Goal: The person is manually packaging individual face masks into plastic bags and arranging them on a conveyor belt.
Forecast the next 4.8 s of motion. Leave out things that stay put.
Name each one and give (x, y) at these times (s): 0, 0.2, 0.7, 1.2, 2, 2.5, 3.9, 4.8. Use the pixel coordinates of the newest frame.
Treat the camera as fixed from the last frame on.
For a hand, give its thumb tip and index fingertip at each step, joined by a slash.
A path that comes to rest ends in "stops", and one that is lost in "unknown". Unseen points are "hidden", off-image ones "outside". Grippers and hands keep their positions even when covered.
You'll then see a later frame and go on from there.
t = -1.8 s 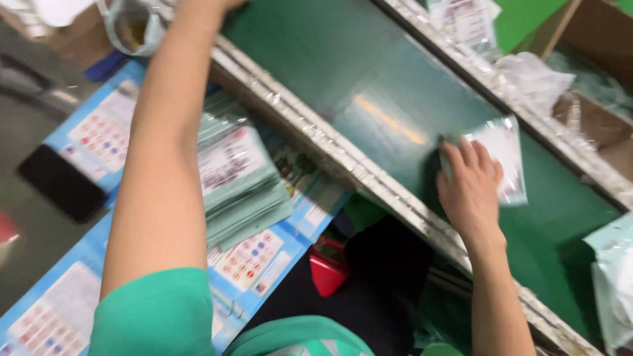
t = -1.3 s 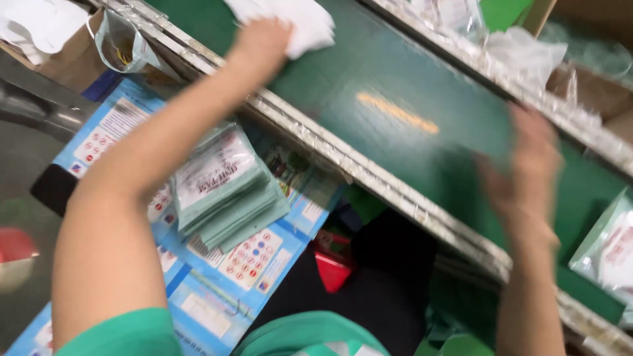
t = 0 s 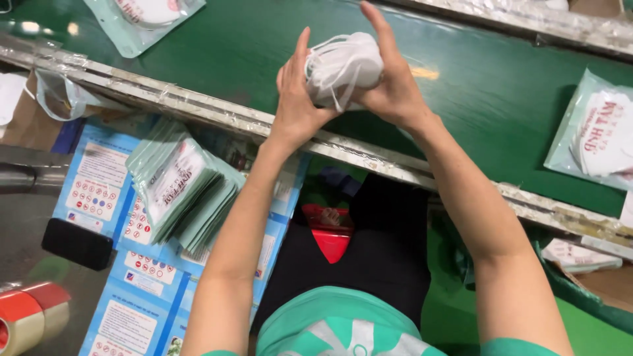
stack of white face masks: (343, 69) (338, 61) (323, 65) (297, 110) (226, 172) (228, 178) (290, 239) hidden
green printed plastic bag: (173, 180) (173, 180) (173, 180) (150, 180) (175, 142) (161, 141) (284, 224) hidden
left hand: (353, 107)/(312, 38) (343, 97)/(319, 44) (195, 171)/(190, 163) (176, 193)/(172, 196) (191, 211)/(159, 212) (222, 185)/(207, 170) (234, 223)/(235, 218) (57, 232)/(25, 220)
right hand: (332, 101)/(366, 8) (335, 101)/(364, 17) (346, 65)/(347, 53) (305, 103)/(307, 102) (242, 165)/(241, 140) (267, 188)/(260, 173) (323, 181)/(326, 185) (366, 180)/(370, 160)

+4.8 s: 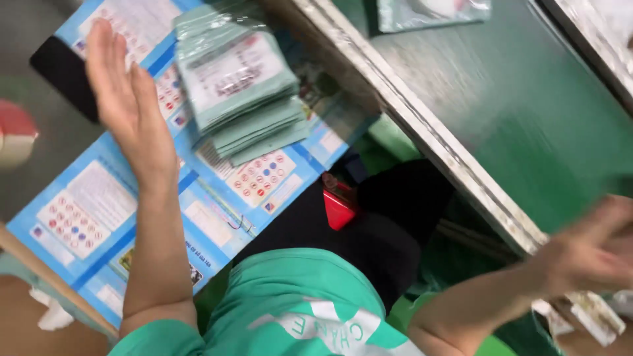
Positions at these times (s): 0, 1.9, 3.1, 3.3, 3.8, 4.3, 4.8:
stack of white face masks: hidden hidden outside outside (462, 3) (482, 8) (472, 9)
green printed plastic bag: (235, 71) (235, 71) (235, 71) (235, 71) (235, 71) (235, 71) (278, 64)
left hand: (147, 72)/(111, 40) outside (429, 39)/outside (433, 28)/outside (449, 50)/(447, 1) (406, 62)/(412, 18) (284, 101)/(286, 96)
right hand: (536, 177)/(543, 160) (393, 35)/(394, 13) (451, 29)/outside (462, 14)/outside (443, 34)/outside outside (496, 3)/outside

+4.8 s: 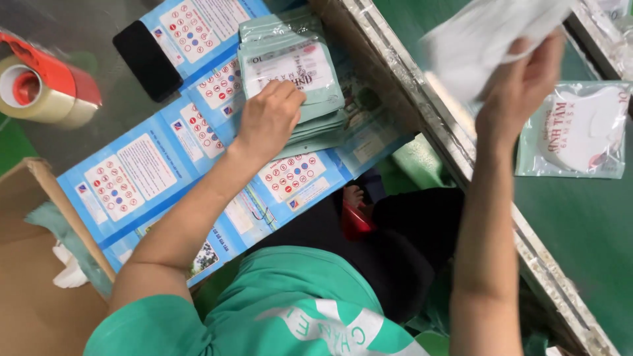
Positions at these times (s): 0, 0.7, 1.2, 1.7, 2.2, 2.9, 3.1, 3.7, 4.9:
stack of white face masks: (490, 42) (350, 107) (399, 118) (427, 105) (426, 141) (424, 201) (428, 215) hidden hidden
green printed plastic bag: (292, 71) (308, 65) (377, 62) (414, 96) (431, 178) (412, 184) (412, 192) (486, 232) hidden
left hand: (296, 108)/(299, 103) (330, 91)/(325, 89) (386, 125)/(380, 99) (429, 227)/(432, 215) (438, 178)/(447, 159) (411, 160)/(409, 157) (427, 181)/(431, 177) (477, 220)/(497, 195) (496, 124)/(500, 117)
right hand: (513, 38)/(505, 34) (360, 98)/(374, 91) (428, 123)/(442, 108) (458, 163)/(451, 152) (458, 195)/(472, 185) (482, 195)/(482, 196) (458, 199)/(461, 198) (534, 244)/(542, 251) (611, 85)/(630, 91)

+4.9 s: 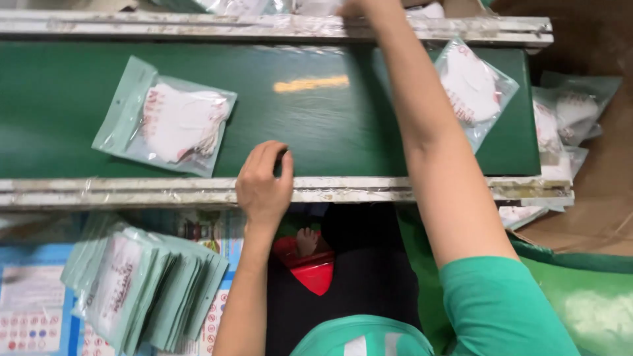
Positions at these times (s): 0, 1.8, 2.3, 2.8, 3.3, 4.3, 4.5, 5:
stack of white face masks: hidden (279, 116) (249, 137) (253, 129) (262, 139) (274, 147) (270, 140) (258, 143)
single white face mask: hidden hidden hidden hidden hidden hidden (387, 83) (328, 75)
left hand: (288, 154)/(285, 148) (283, 141)/(259, 126) (258, 155)/(245, 135) (261, 149)/(242, 130) (268, 157)/(252, 141) (281, 168)/(264, 151) (280, 164)/(264, 148) (268, 165)/(256, 150)

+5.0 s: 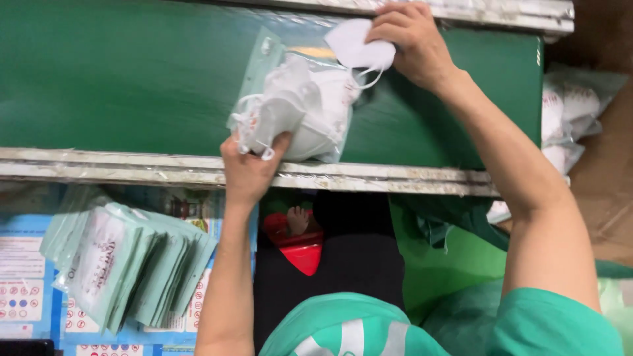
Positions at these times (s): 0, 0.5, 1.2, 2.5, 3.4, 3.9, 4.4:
stack of white face masks: (279, 111) (269, 113) (322, 114) (290, 162) (293, 159) (280, 152) (298, 158)
left hand: (287, 135)/(275, 118) (279, 136)/(260, 120) (323, 138)/(277, 88) (271, 166)/(293, 149) (283, 171)/(298, 156) (288, 176)/(274, 154) (301, 181)/(282, 162)
right hand: (385, 44)/(370, 29) (318, 46)/outside (368, 138)/(415, 41) (327, 186)/(342, 175) (324, 179)/(328, 171) (412, 30)/(411, 32) outside

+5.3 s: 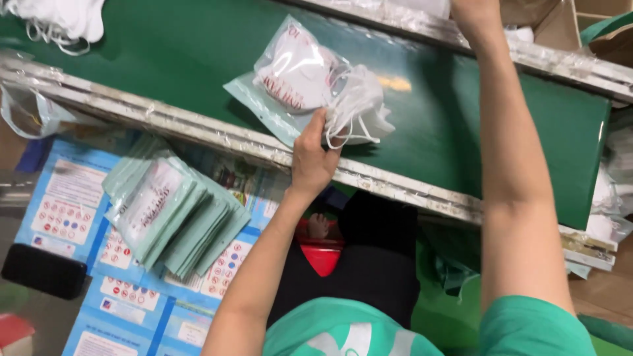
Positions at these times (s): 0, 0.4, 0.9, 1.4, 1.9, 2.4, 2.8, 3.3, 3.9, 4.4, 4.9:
stack of white face masks: (356, 104) (372, 106) (399, 121) (249, 187) (192, 226) (306, 184) (294, 171) (287, 136) (317, 202) (342, 255) hidden
green printed plastic bag: (150, 203) (150, 203) (108, 216) (138, 197) (151, 205) (254, 164) (263, 140) (290, 146) (320, 231) (349, 250) (369, 257)
left hand: (342, 135)/(332, 112) (361, 129)/(329, 77) (166, 207)/(163, 203) (174, 204)/(171, 203) (173, 224)/(158, 206) (302, 208)/(298, 207) (285, 195)/(273, 174) (319, 208)/(315, 189) (270, 224)/(274, 210) (275, 216)/(277, 206) (346, 243)/(350, 238)
right hand: outside (374, 140)/(381, 82) (417, 122)/(413, 108) (267, 172)/(255, 150) (208, 215)/(213, 183) (318, 184)/(328, 169) (317, 187)/(335, 158) (333, 183)/(325, 169) (377, 263)/(389, 258) (396, 220)/(395, 220) (364, 230)/(366, 223)

